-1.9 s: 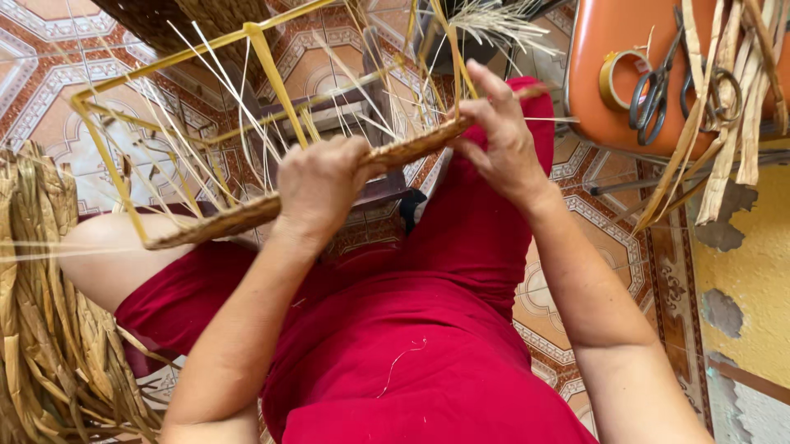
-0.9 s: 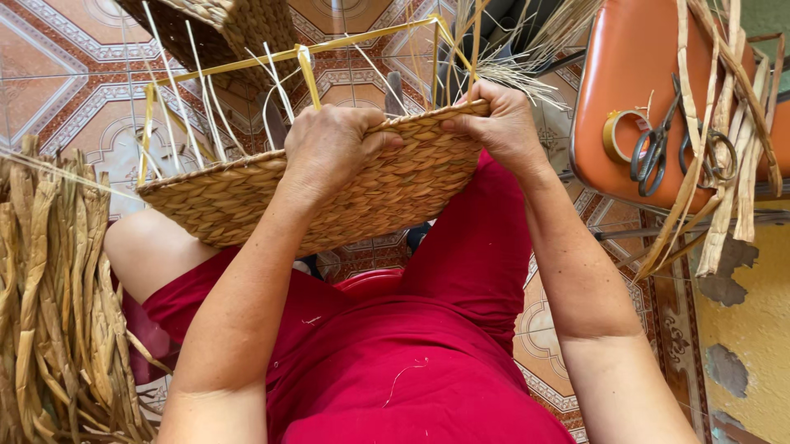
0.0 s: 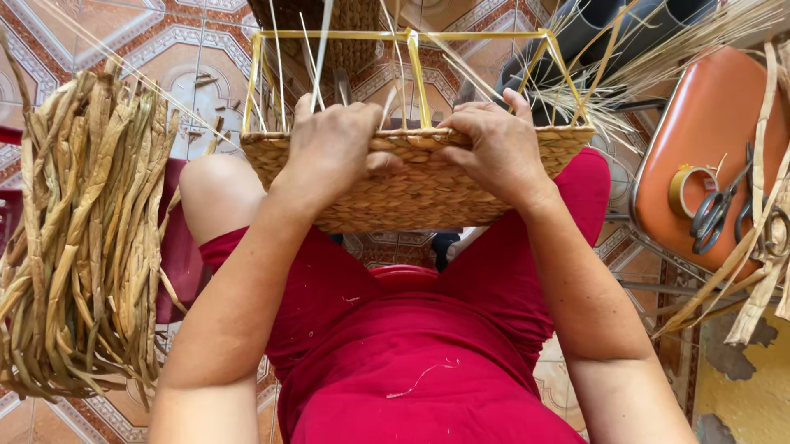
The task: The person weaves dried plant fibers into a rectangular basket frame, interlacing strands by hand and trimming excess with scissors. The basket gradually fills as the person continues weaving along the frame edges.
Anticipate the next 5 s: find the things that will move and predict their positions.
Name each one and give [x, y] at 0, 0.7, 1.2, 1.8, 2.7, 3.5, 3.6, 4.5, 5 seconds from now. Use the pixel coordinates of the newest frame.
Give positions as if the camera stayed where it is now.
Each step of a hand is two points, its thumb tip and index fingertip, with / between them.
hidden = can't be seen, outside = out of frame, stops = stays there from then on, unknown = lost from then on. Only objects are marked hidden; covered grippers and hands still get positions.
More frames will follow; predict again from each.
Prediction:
rectangular yellow basket frame with woven base: [413, 142] [410, 137] [420, 129] [427, 129] [423, 135] [436, 130] [439, 143] [460, 182] [427, 185]
left hand: [399, 167]/[371, 125] [276, 99]/[252, 91] [258, 145]/[230, 147] [290, 143]/[292, 132] [259, 135]/[278, 115] [182, 120]/[228, 145] [161, 169]/[226, 197] [279, 235]/[273, 232] [286, 284]/[292, 305]
right hand: [435, 152]/[444, 125] [465, 123]/[470, 115] [320, 145]/[326, 103] [308, 142]/[326, 129] [514, 124]/[516, 111] [682, 154]/[631, 158] [727, 177]/[652, 183] [636, 299]/[630, 310] [564, 287]/[566, 289]

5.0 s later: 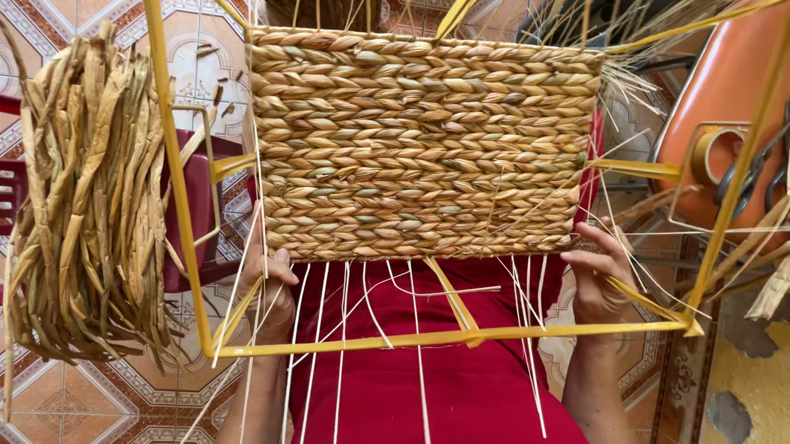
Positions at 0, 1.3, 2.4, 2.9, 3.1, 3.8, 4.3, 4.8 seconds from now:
rectangular yellow basket frame with woven base: [426, 148] [413, 178] [410, 180] [414, 181] [415, 184] [411, 182] [408, 183] [401, 177]
dark-handled scissors: [750, 166] [697, 243] [639, 328] [517, 237] [471, 203] [364, 177] [361, 174] [303, 191]
left hand: [287, 255]/[293, 276] [93, 256]/[106, 255] [343, 192]/[346, 179] [359, 193]/[352, 183] [362, 191]/[356, 184] [369, 175]/[357, 176] [347, 163]/[340, 161] [311, 207]/[315, 199]
right hand: [571, 253]/[572, 254] [729, 216]/[729, 201] [681, 359]/[668, 332] [575, 268]/[555, 237] [525, 228]/[527, 186] [464, 233]/[437, 189] [461, 231]/[439, 187] [454, 249]/[417, 210]

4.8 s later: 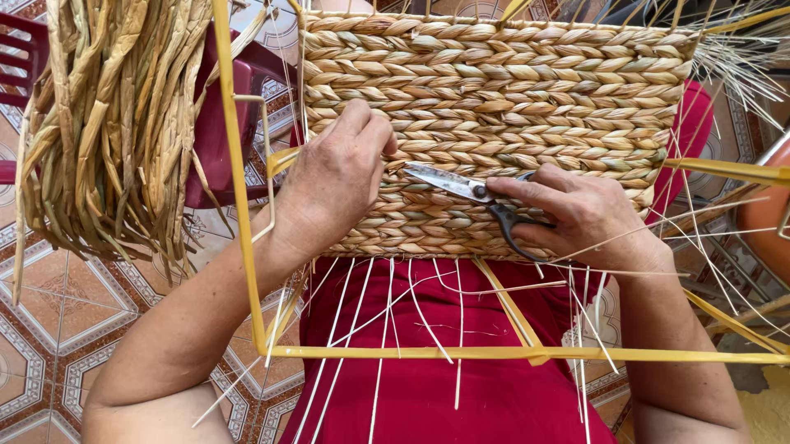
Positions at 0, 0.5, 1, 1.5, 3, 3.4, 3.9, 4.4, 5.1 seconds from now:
rectangular yellow basket frame with woven base: [491, 142] [492, 145] [493, 144] [490, 139] [461, 142] [417, 138] [444, 144] [536, 112] [507, 78]
dark-handled scissors: [485, 197] [461, 199] [450, 199] [444, 193] [573, 310] [732, 358] outside outside outside
left hand: [375, 152]/[383, 145] [343, 168]/[356, 154] [353, 162]/[357, 159] [351, 161]/[360, 156] [369, 200]/[392, 168] [154, 225]/[193, 218] [240, 320]/[278, 280] [204, 114]/[284, 121] outside/[364, 3]
right hand: [515, 233]/[492, 182] [492, 232]/[463, 184] [476, 228]/[451, 179] [465, 227]/[444, 177] [598, 342]/[582, 288] [730, 368]/[729, 322] outside [763, 291]/[711, 246] [727, 32]/[701, 25]

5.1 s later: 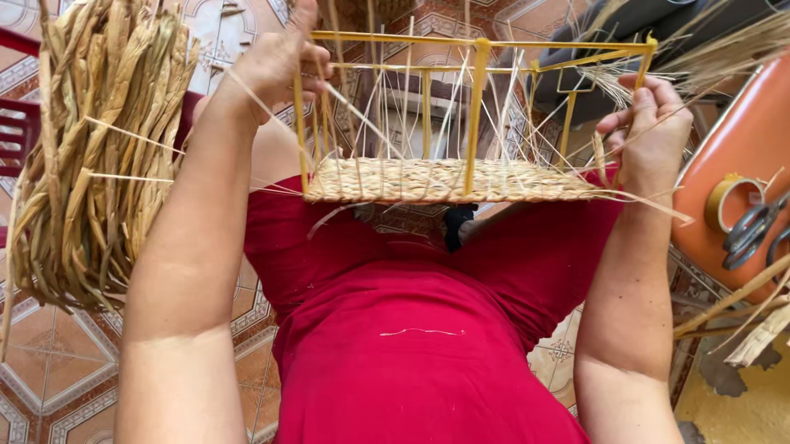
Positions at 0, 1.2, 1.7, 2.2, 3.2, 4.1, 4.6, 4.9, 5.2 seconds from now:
rectangular yellow basket frame with woven base: [457, 136] [451, 140] [459, 139] [452, 137] [478, 133] [469, 125] [470, 120] [463, 121] [462, 121]
long dried plant fiber strand: hidden hidden hidden hidden [78, 44] [638, 200] [456, 191] [440, 190] [457, 188]
left hand: [301, 8]/[326, 68] [462, 238]/[447, 207] unknown
right hand: [643, 85]/[622, 79] [628, 96]/[612, 96] [637, 95]/[617, 97] [638, 96]/[620, 94] unknown

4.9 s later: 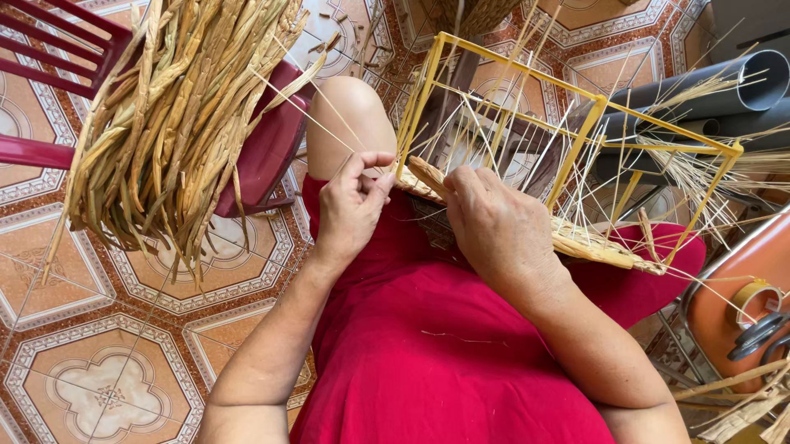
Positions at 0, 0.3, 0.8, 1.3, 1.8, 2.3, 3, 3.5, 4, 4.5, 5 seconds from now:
rectangular yellow basket frame with woven base: [558, 166] [554, 165] [558, 162] [562, 163] [571, 165] stops
long dried plant fiber strand: [531, 232] [530, 227] [473, 207] [425, 190] [428, 196] [433, 205] [465, 210] [442, 250] [455, 223] [443, 236] [542, 170]
left hand: [390, 175]/[391, 162] [397, 165]/[404, 146] [372, 155]/[365, 152] [317, 146]/[309, 141] [392, 163]/[389, 162] [387, 171]/[381, 165] [420, 191]/[431, 168] [407, 180]/[411, 169] [431, 169]/[436, 162] [418, 166]/[427, 158] [437, 180]/[436, 170]
right hand: [444, 190]/[459, 189] [426, 179]/[440, 182] [464, 211]/[477, 200] [419, 191]/[437, 197] [456, 236]/[467, 233] [453, 245]/[457, 234] [486, 218]/[485, 211] [427, 186]/[425, 165] [471, 213]/[491, 175] [472, 267]/[458, 267] [590, 254]/[596, 234]

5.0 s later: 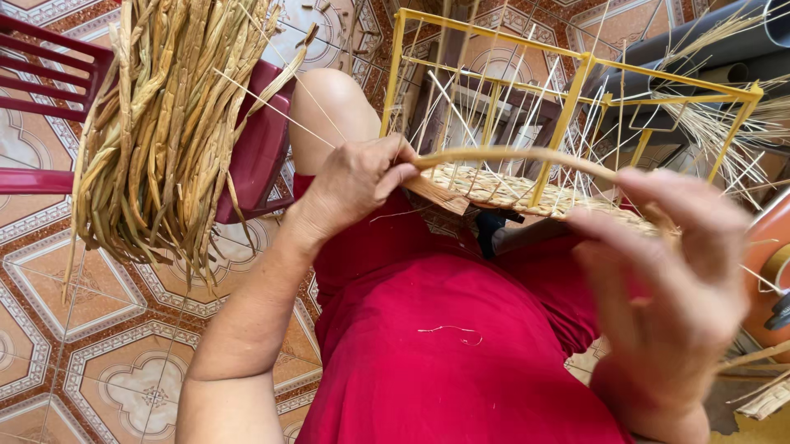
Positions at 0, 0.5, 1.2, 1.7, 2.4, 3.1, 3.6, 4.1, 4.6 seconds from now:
long dried plant fiber strand: [512, 153] [465, 199] [462, 225] [450, 195] [464, 201] [448, 194] [452, 222] [446, 215] [462, 238]
left hand: [412, 172]/[410, 162] [397, 174]/[401, 162] [391, 169]/[399, 161] [415, 176]/[416, 170] [394, 167]/[387, 152] [422, 177]/[420, 166] [434, 169]/[437, 163] [438, 166]/[439, 158] [251, 102]/[255, 95]
right hand: [562, 244]/[563, 224] [435, 161]/[440, 149] [443, 165]/[448, 156] [495, 252]/[485, 212] [484, 239]/[498, 219] [465, 188]/[452, 163] [448, 192]/[463, 172] [445, 199]/[463, 199] [480, 215]/[474, 193]

